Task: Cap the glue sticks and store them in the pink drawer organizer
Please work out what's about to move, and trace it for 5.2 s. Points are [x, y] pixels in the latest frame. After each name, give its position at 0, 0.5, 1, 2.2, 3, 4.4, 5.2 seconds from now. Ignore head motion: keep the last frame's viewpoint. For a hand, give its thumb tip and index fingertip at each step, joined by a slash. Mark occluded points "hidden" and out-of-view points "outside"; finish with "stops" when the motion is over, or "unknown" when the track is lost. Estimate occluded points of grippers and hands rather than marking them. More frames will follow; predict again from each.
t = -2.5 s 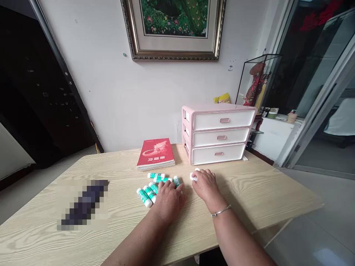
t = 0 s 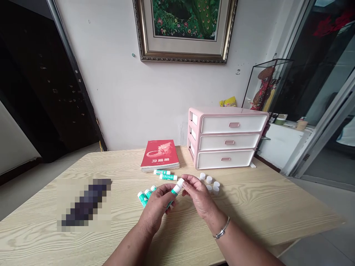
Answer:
green and white glue stick: [173, 194] [172, 193] [169, 199] [130, 187] [147, 181] stops
green and white glue stick: [168, 177] [168, 177] [168, 177] [168, 177] [168, 177] [160, 184] [159, 184]
white glue stick cap: [181, 183] [179, 184] [175, 191] hidden hidden hidden hidden
white glue stick cap: [197, 180] [197, 180] [197, 180] [197, 180] [197, 180] hidden [179, 173]
left hand: [176, 195]/[178, 187] [176, 194]/[177, 186] [173, 186]/[176, 193] [132, 173]/[135, 185] [146, 182]/[148, 174] [162, 185]/[163, 180] [166, 186]/[166, 187]
right hand: [183, 182]/[182, 177] [182, 184]/[181, 180] [178, 191]/[175, 187] [186, 179]/[184, 183] [182, 181]/[181, 187] [183, 177]/[182, 171] [179, 173]/[176, 168]

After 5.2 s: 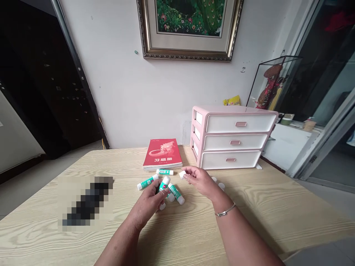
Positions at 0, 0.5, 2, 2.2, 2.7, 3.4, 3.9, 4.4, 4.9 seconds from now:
green and white glue stick: [163, 185] [166, 188] [137, 181] [142, 177] [144, 177] [146, 176] [150, 176] [153, 175] [153, 175]
green and white glue stick: [165, 172] [165, 172] [165, 172] [164, 172] [166, 172] [181, 174] [170, 176] [159, 185] [159, 186]
white glue stick cap: [183, 174] [173, 181] hidden hidden hidden hidden hidden hidden hidden
left hand: [170, 188]/[169, 188] [170, 193]/[172, 194] [143, 173]/[143, 186] [146, 175]/[146, 182] [149, 185]/[152, 178] [146, 181]/[142, 176] [156, 183]/[158, 171] [167, 185]/[166, 179] [168, 187]/[167, 188]
right hand: [182, 174]/[180, 169] [175, 182]/[171, 176] [173, 170]/[171, 168] [172, 171]/[170, 169] [172, 175]/[172, 174] [184, 178]/[184, 181] [175, 182]/[173, 178] [196, 172]/[197, 172] [204, 176]/[203, 177]

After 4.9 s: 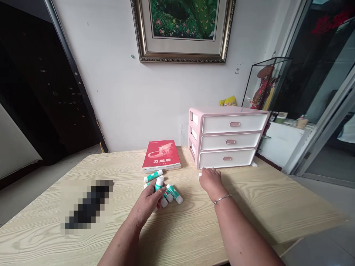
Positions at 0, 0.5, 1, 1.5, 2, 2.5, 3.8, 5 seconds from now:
green and white glue stick: [158, 185] [161, 189] [163, 191] [148, 191] [156, 190] [164, 182] [171, 173] [171, 173]
green and white glue stick: [151, 202] [151, 202] [151, 202] [151, 202] hidden hidden [151, 204] [159, 185]
white glue stick cap: [200, 175] [170, 180] [167, 185] hidden hidden hidden hidden hidden
white glue stick cap: [210, 179] [210, 179] [210, 179] [210, 179] [210, 179] [210, 179] hidden [172, 177]
left hand: [167, 187]/[166, 188] [167, 191]/[168, 190] [167, 195]/[168, 196] [151, 176]/[150, 195] [156, 178]/[163, 186] [161, 181]/[167, 172] [153, 191]/[146, 199] [165, 184]/[165, 185]
right hand: [202, 175]/[201, 176] [172, 180]/[171, 177] [168, 188]/[166, 184] [173, 177]/[172, 183] [164, 188]/[163, 184] [165, 186]/[164, 179] [208, 176]/[209, 175] [172, 177]/[170, 168]

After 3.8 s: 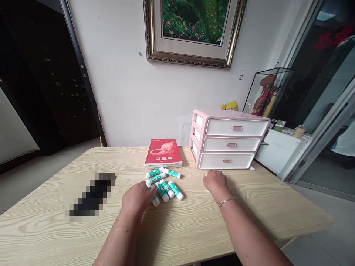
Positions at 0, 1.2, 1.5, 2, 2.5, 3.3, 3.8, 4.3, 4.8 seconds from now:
green and white glue stick: [154, 198] [163, 180] [161, 175] [164, 179] [169, 184] [155, 184] [156, 180] [156, 184] [155, 184]
green and white glue stick: [176, 191] [176, 191] [176, 191] [176, 191] [176, 191] [176, 191] [176, 191] [202, 172] [188, 172]
left hand: [156, 186]/[149, 193] [169, 180]/[169, 181] [165, 175]/[163, 171] [166, 180]/[161, 180] [169, 186]/[172, 185] [157, 174]/[157, 189] [163, 178]/[157, 188] [153, 186]/[153, 182] [169, 183]/[166, 171]
right hand: [208, 176]/[209, 175] [176, 174]/[174, 166] [177, 177]/[174, 171] [178, 176]/[175, 171] [177, 181]/[173, 171] [191, 171]/[189, 165] [214, 165]/[211, 161] [207, 177]/[204, 176] [191, 173]/[187, 171]

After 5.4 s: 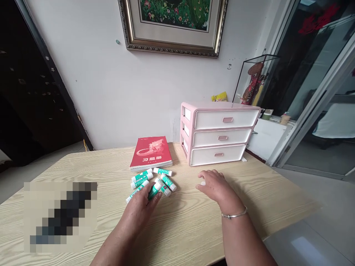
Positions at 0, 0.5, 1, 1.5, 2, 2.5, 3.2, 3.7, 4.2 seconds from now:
green and white glue stick: [154, 191] [156, 193] [157, 193] [158, 196] [156, 192] [139, 194] [139, 190] [146, 190] [150, 190]
white glue stick cap: [203, 182] [199, 181] [166, 187] [162, 190] [157, 192] hidden hidden hidden hidden
left hand: [161, 192]/[158, 189] [163, 194]/[161, 195] [165, 196]/[164, 194] [162, 200]/[165, 195] [161, 191]/[161, 199] [139, 180]/[141, 200] [146, 181]/[145, 197] [146, 194]/[145, 190] [148, 192]/[148, 189]
right hand: [199, 184]/[199, 178] [199, 180]/[195, 178] [171, 186]/[169, 179] [167, 190]/[165, 184] [166, 190]/[163, 180] [177, 177]/[173, 175] [178, 175]/[174, 176] [175, 184]/[171, 183] [166, 193]/[168, 191]

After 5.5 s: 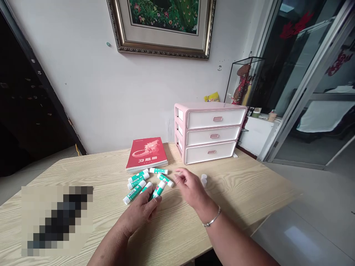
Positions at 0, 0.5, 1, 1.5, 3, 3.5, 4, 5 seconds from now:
green and white glue stick: [158, 191] [153, 189] [152, 192] [153, 189] [141, 196] [150, 196] hidden hidden
green and white glue stick: [165, 180] [165, 180] [165, 180] [165, 180] [165, 180] [165, 180] [165, 180] [158, 192]
white glue stick cap: [204, 183] [204, 179] [174, 176] [158, 180] hidden hidden hidden hidden
white glue stick cap: [204, 177] [204, 177] [204, 177] [204, 177] [204, 177] [192, 178] [180, 179] [172, 184]
left hand: [162, 195]/[158, 201] [157, 195]/[156, 194] [156, 199]/[158, 193] [154, 198]/[156, 195] [142, 182]/[143, 202] [154, 197]/[150, 200] [150, 194]/[149, 193] [163, 193]/[160, 197]
right hand: [178, 178]/[176, 171] [202, 181]/[204, 179] [174, 175]/[174, 171] [160, 180]/[158, 174] [173, 175]/[170, 173] [202, 169]/[202, 166] [178, 179]/[176, 178] [170, 173]/[168, 179]

